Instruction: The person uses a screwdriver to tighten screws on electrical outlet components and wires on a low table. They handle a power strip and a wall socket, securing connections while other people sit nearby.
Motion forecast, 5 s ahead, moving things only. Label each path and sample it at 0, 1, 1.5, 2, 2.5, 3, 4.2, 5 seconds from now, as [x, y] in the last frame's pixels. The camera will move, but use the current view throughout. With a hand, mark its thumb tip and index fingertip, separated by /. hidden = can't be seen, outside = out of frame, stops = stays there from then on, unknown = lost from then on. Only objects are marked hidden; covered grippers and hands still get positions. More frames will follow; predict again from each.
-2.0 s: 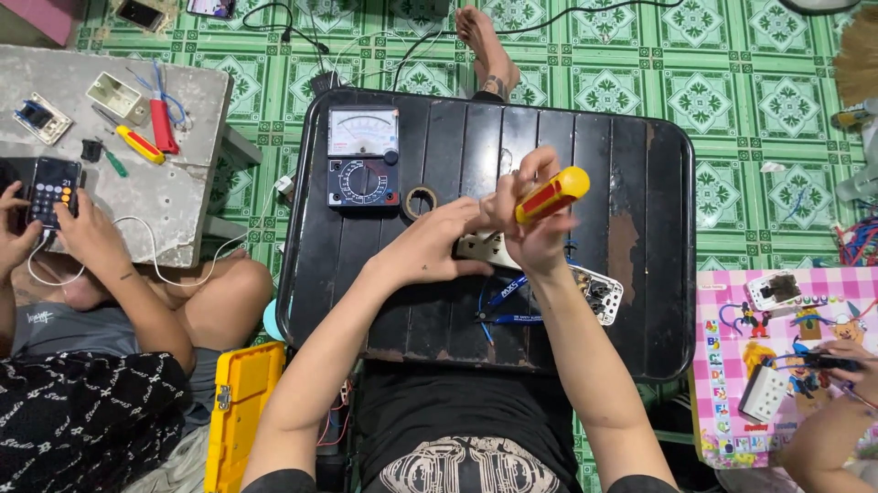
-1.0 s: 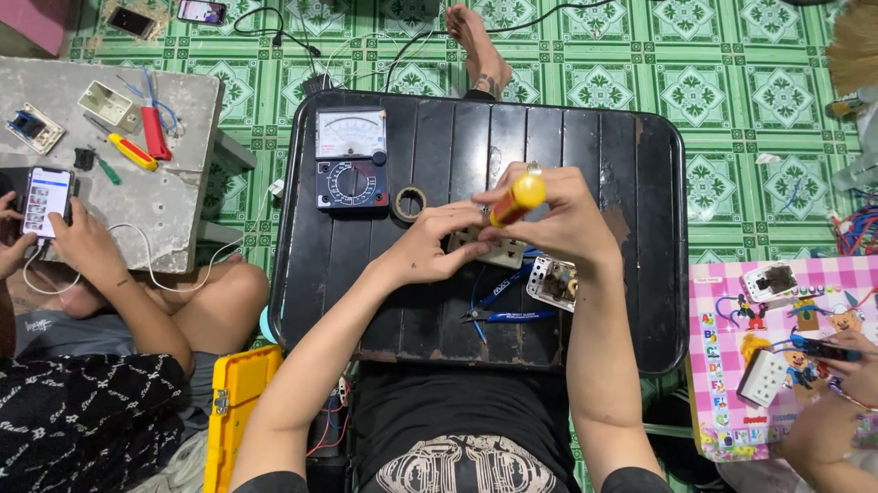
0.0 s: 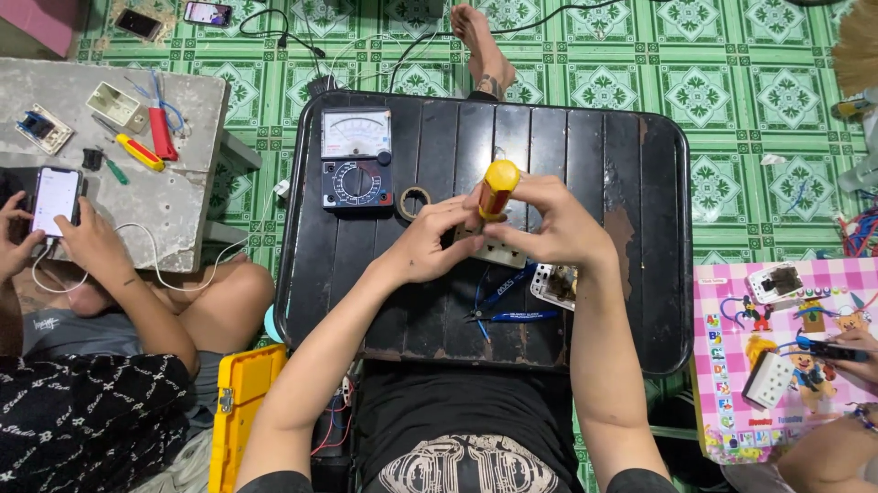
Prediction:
yellow and red screwdriver: [495, 194] [552, 140] [585, 110] [575, 109] [588, 106] [578, 112] [586, 128] [620, 133]
cream power strip cover: [495, 249] [499, 242] [488, 240] [488, 240] [492, 242] [492, 237] [491, 243] [470, 167]
left hand: [486, 233]/[486, 234] [482, 215]/[500, 181] [453, 194]/[462, 186] [456, 198]/[468, 188] [497, 265]/[491, 221] [497, 259]/[484, 214] [496, 266]/[485, 221] [468, 185]/[461, 138]
right hand: [482, 226]/[475, 213] [512, 178]/[511, 162] [544, 139]/[537, 118] [536, 142]/[531, 131] [547, 136]/[540, 134] [545, 144]/[540, 150] [552, 158]/[552, 155] [579, 157]/[574, 159]

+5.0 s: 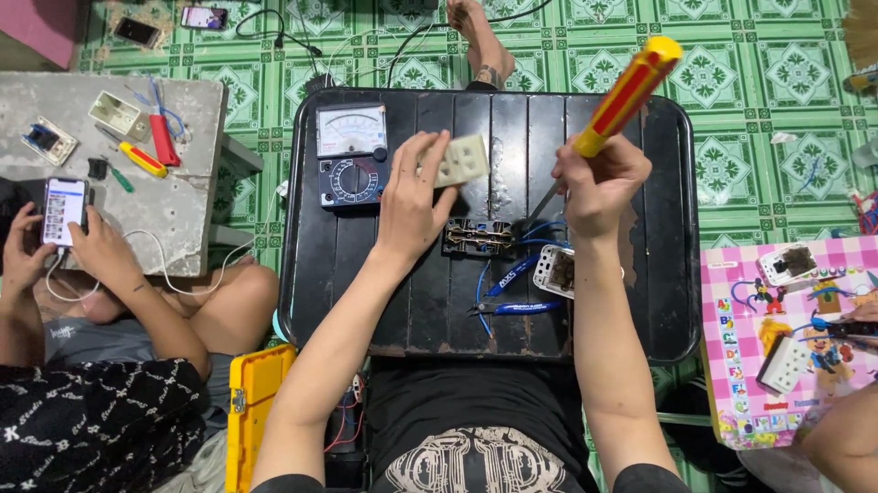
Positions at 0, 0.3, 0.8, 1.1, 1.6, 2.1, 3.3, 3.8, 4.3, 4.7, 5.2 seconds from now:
yellow and red screwdriver: [608, 119] [593, 117] [590, 115] [584, 115] [593, 113] [606, 116] [677, 135] [754, 111] [749, 126] [765, 128] [758, 133]
cream power strip cover: [457, 162] [465, 156] [476, 166] stops
black power strip base with blue wires: [479, 237] [479, 237] [479, 237] [479, 237] [479, 237] [479, 237] [502, 236] [499, 223] stops
white wall socket: [560, 271] [560, 271] [560, 271] [560, 271] [560, 271] [560, 271] [560, 271] [563, 278] [575, 282] [569, 282] [427, 212]
left hand: [459, 180]/[449, 132] [452, 176]/[460, 134] [471, 189]/[460, 177] [454, 201]/[446, 198] [489, 200]/[480, 197] [479, 193]/[474, 186] [495, 259]/[507, 214] [549, 298]/[567, 245] [560, 289]/[571, 261] [553, 292]/[557, 260] [425, 234]/[407, 206]
right hand: [568, 146]/[563, 148] [555, 147]/[556, 149] [556, 145]/[556, 145] [549, 144]/[554, 149] [553, 143]/[553, 150] [567, 139]/[564, 147] [622, 139]/[620, 146] [732, 116]/[716, 118] [730, 133]/[706, 133] [742, 136]/[716, 137] [751, 139]/[724, 140]

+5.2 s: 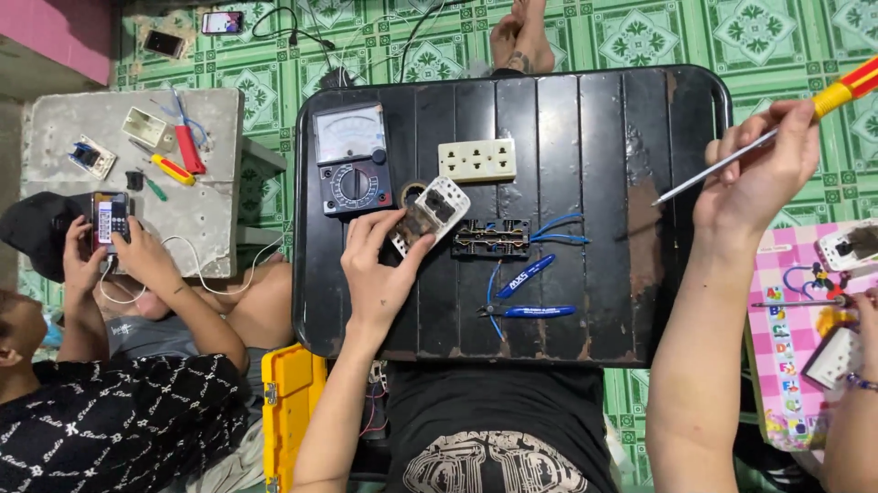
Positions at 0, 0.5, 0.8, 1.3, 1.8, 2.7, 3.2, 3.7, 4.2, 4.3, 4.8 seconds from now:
yellow and red screwdriver: [827, 100] [818, 100] [823, 106] [839, 115] [875, 136] [618, 198] [608, 219] [563, 277] [562, 252] [565, 242] [574, 225]
black power strip base with blue wires: [490, 238] [490, 238] [490, 238] [490, 238] [490, 238] [478, 236] [478, 232] [478, 229] [475, 231] [471, 233] [464, 244]
white wall socket: [429, 216] [419, 200] [406, 196] [502, 203] [572, 178] [553, 175] stops
left hand: [428, 240]/[406, 213] [405, 210]/[407, 209] [384, 204]/[405, 210] [485, 235]/[452, 167] [552, 194]/[569, 130] [485, 256]/[485, 211] [490, 232]/[486, 218] [485, 218]/[484, 209] [487, 217]/[490, 205] [493, 227]/[493, 210] [495, 235]/[497, 215]
right hand: [816, 110]/[781, 110] [809, 110]/[775, 111] [814, 113]/[782, 113] [826, 123]/[792, 121] [828, 149]/[804, 123] [570, 207]/[568, 213] [547, 226]/[554, 218] [504, 243]/[520, 240] [510, 235]/[517, 234] [512, 229]/[515, 227] [517, 225]/[515, 210]

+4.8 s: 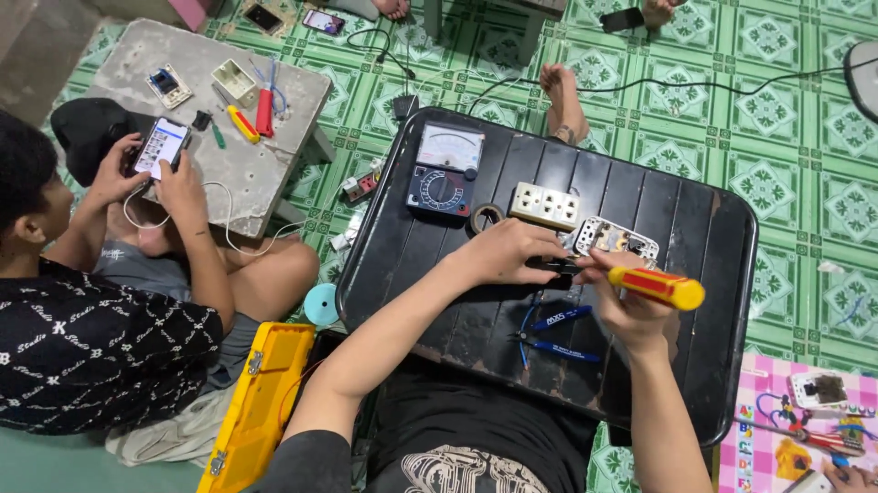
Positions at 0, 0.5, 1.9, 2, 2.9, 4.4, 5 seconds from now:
yellow and red screwdriver: [639, 281] [646, 272] [654, 276] [653, 267] [637, 258] [624, 263] [650, 240]
left hand: [552, 274]/[560, 258] [552, 274]/[555, 258] [549, 278]/[557, 256] [549, 278]/[557, 256] [555, 281]/[556, 257] [567, 282]/[558, 253] [567, 276]/[574, 235]
right hand: [585, 268]/[592, 254] [606, 271]/[631, 254] [615, 273]/[631, 255] [609, 273]/[628, 248] [591, 257]/[591, 251] [585, 257]/[579, 251] [605, 250]/[594, 223]

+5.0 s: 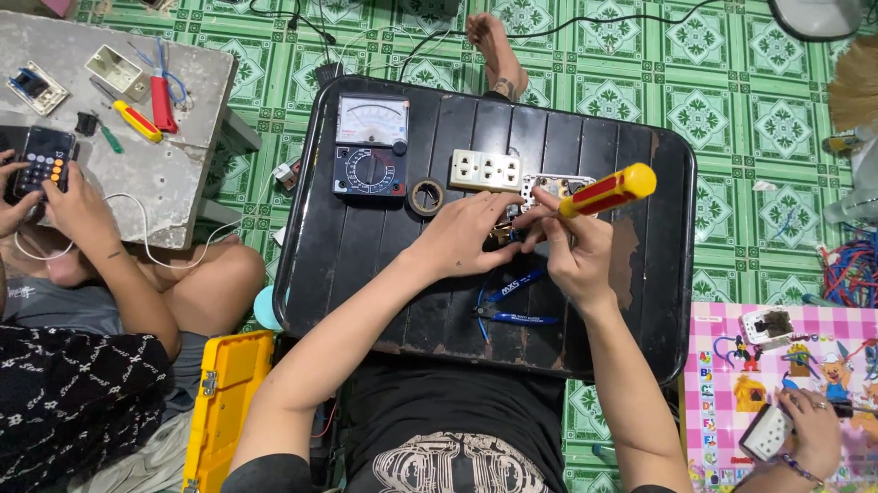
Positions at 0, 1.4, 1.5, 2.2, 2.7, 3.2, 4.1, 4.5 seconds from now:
yellow and red screwdriver: [591, 199] [605, 216] [602, 214] [581, 212] [559, 229] [573, 239] [576, 225] [569, 221]
black power strip base with blue wires: [502, 233] [508, 235] [509, 233] [509, 244] hidden hidden hidden [515, 247]
left hand: [515, 245]/[517, 200] [494, 241]/[535, 189] [494, 242]/[535, 190] [507, 248]/[518, 228] [516, 256]/[510, 235] [513, 245]/[514, 230] [515, 247]/[517, 234] [513, 243]/[528, 222]
right hand: [547, 216]/[533, 188] [535, 217]/[539, 205] [532, 216]/[537, 203] [530, 220]/[519, 219] [517, 235]/[510, 217] [512, 233]/[515, 220] [517, 235]/[516, 220] [530, 232]/[538, 213]

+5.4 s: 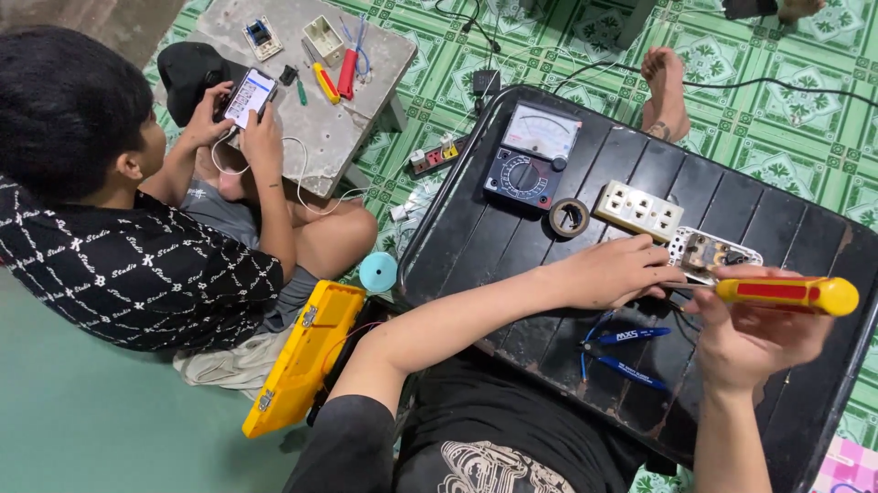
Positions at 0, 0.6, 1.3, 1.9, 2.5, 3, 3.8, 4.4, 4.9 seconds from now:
yellow and red screwdriver: [761, 292] [751, 308] [745, 276] [741, 261] [742, 244] [735, 248] [710, 264] [719, 267] [759, 265]
left hand: [652, 291]/[681, 276] [655, 293]/[678, 275] [643, 292]/[665, 275] [649, 288]/[661, 279] [635, 292]/[667, 277] [643, 290]/[672, 272] [651, 306]/[649, 287] [651, 300]/[651, 283] [637, 299]/[663, 277]
right hand: [707, 288]/[772, 270] [705, 302]/[742, 280] [676, 280]/[695, 263] [670, 268]/[686, 264] [691, 271]/[696, 260] [682, 273]/[678, 263] [659, 273]/[671, 266] [668, 278]/[683, 266] [680, 271]/[697, 259]

